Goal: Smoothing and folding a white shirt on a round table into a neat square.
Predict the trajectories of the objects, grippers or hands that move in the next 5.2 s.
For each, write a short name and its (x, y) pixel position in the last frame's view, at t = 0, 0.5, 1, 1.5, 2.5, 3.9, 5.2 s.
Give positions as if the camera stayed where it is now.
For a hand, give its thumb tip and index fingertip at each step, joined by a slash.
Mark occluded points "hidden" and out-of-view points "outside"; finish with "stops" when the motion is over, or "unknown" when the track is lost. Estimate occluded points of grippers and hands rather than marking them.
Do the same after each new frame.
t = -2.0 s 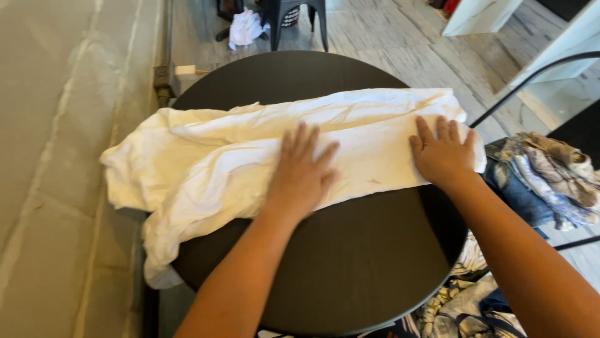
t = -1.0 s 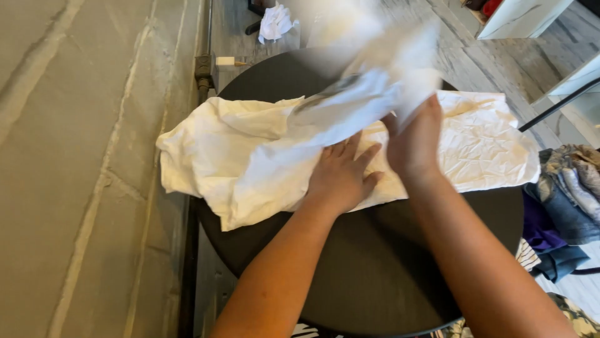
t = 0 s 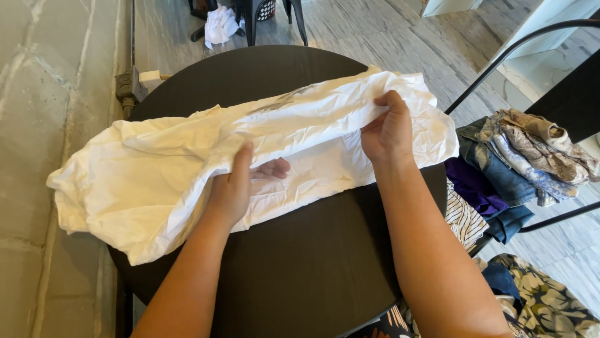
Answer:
left hand: (240, 146)/(288, 166) (282, 174)/(284, 197) (200, 193)/(206, 176) (200, 205)/(181, 207) (166, 159)/(153, 156) (242, 157)/(231, 148) (217, 169)/(230, 160)
right hand: (377, 96)/(379, 91) (400, 102)/(420, 91) (401, 110)/(406, 78) (381, 124)/(380, 116) (333, 116)/(338, 113) (311, 164)/(305, 136) (378, 144)/(361, 137)

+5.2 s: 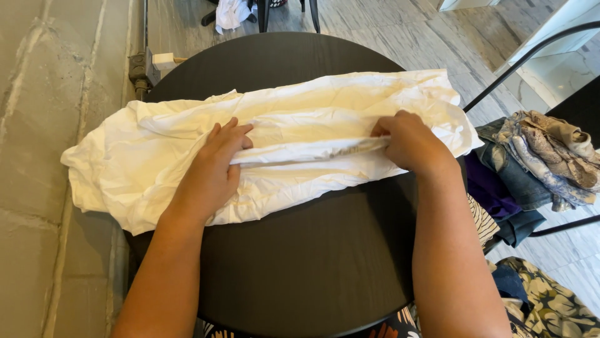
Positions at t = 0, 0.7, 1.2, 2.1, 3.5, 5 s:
left hand: (231, 162)/(245, 153) (266, 172)/(261, 167) (259, 173)/(254, 178) (255, 167)/(257, 170) (356, 159)/(355, 131) (264, 155)/(240, 124)
right hand: (395, 143)/(378, 135) (367, 152)/(361, 130) (368, 133)/(376, 141) (378, 143)/(377, 138) (428, 141)/(437, 132) (372, 129)/(379, 104)

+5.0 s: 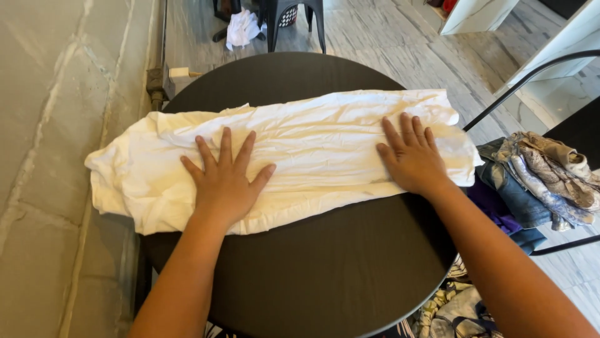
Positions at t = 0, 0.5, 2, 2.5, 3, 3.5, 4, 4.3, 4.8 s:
white shirt: (281, 161) (276, 163) (283, 166) (283, 168) (271, 164) (272, 163) (282, 162) (243, 171) (220, 158)
left hand: (271, 166)/(249, 136) (253, 161)/(248, 137) (248, 165)/(242, 139) (251, 169)/(242, 140) (354, 169)/(346, 139) (351, 169)/(343, 142) (334, 155)/(338, 131) (270, 120)/(270, 95) (216, 125)/(229, 105)
right hand: (374, 144)/(381, 122) (280, 165)/(276, 132) (296, 159)/(293, 131) (373, 139)/(370, 122) (420, 131)/(457, 117) (420, 130)/(442, 117) (434, 113)/(447, 103) (365, 65)/(375, 47) (96, 205)/(86, 162)

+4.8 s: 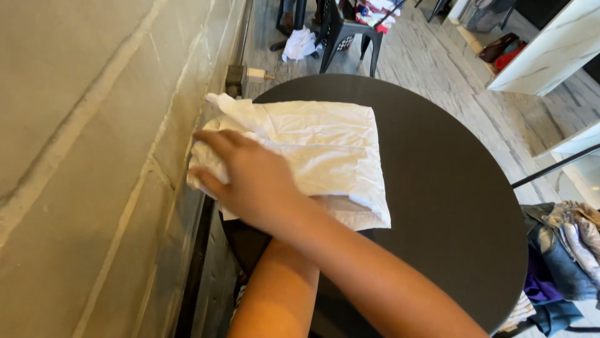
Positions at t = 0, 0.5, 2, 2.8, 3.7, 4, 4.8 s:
white shirt: (305, 155) (287, 161) (397, 170) (397, 156) (385, 160) (386, 162) (392, 162)
left hand: (301, 124)/(313, 109) (326, 163)/(335, 152) (369, 202)/(374, 189) (328, 149)/(320, 126) (328, 137)/(334, 129) (353, 161)/(328, 121) (338, 121)/(318, 121)
right hand: (208, 170)/(206, 131) (358, 229)/(351, 156) (448, 210)/(466, 155) (393, 199)/(386, 192) (372, 144)/(363, 133) (366, 156)/(359, 136) (365, 164)/(345, 159)

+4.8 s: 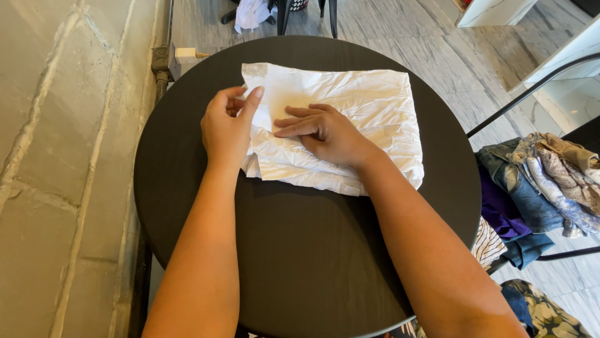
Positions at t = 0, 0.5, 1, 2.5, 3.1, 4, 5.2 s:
white shirt: (328, 127) (325, 129) (323, 126) (320, 129) (322, 131) (311, 143) (302, 144)
left hand: (258, 92)/(243, 96) (226, 92)/(222, 127) (259, 135)/(254, 136) (191, 106)/(184, 111) (213, 120)/(214, 123) (208, 110)/(192, 104) (282, 128)/(262, 106)
right hand: (300, 135)/(275, 134) (281, 138)/(274, 117) (282, 152)/(272, 129) (294, 125)/(282, 118) (265, 183)/(256, 136) (257, 187)/(239, 158) (328, 124)/(359, 112)

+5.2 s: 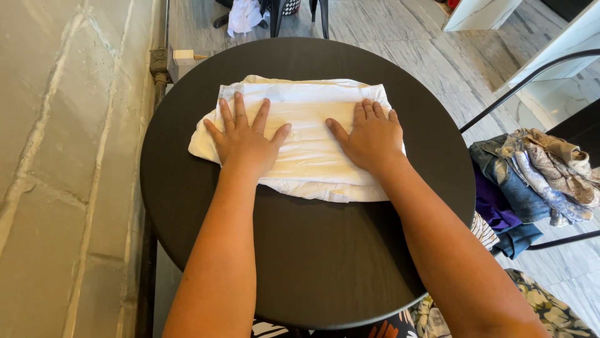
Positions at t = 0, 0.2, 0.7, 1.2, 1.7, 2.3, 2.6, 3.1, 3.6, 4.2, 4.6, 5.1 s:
white shirt: (305, 139) (304, 139) (310, 143) (307, 141) (300, 146) (305, 147) (303, 144) (306, 121) (303, 120) stops
left hand: (286, 123)/(265, 103) (260, 121)/(243, 96) (301, 101)/(306, 89) (297, 108)/(277, 93) (276, 113)/(275, 92) (276, 118)/(274, 95) (273, 117)/(267, 94) (295, 118)/(280, 103) (285, 114)/(279, 97) (284, 114)/(277, 99) (298, 114)/(299, 99) (348, 135)/(339, 110)
right hand: (330, 119)/(358, 108) (341, 123)/(356, 109) (345, 126)/(354, 108) (354, 128)/(355, 113) (282, 114)/(282, 102) (349, 102)/(376, 100) (334, 115)/(347, 93) (312, 116)/(307, 93) (298, 157)/(293, 126) (410, 142)/(393, 123) (385, 157)/(387, 133) (401, 144)/(390, 138)

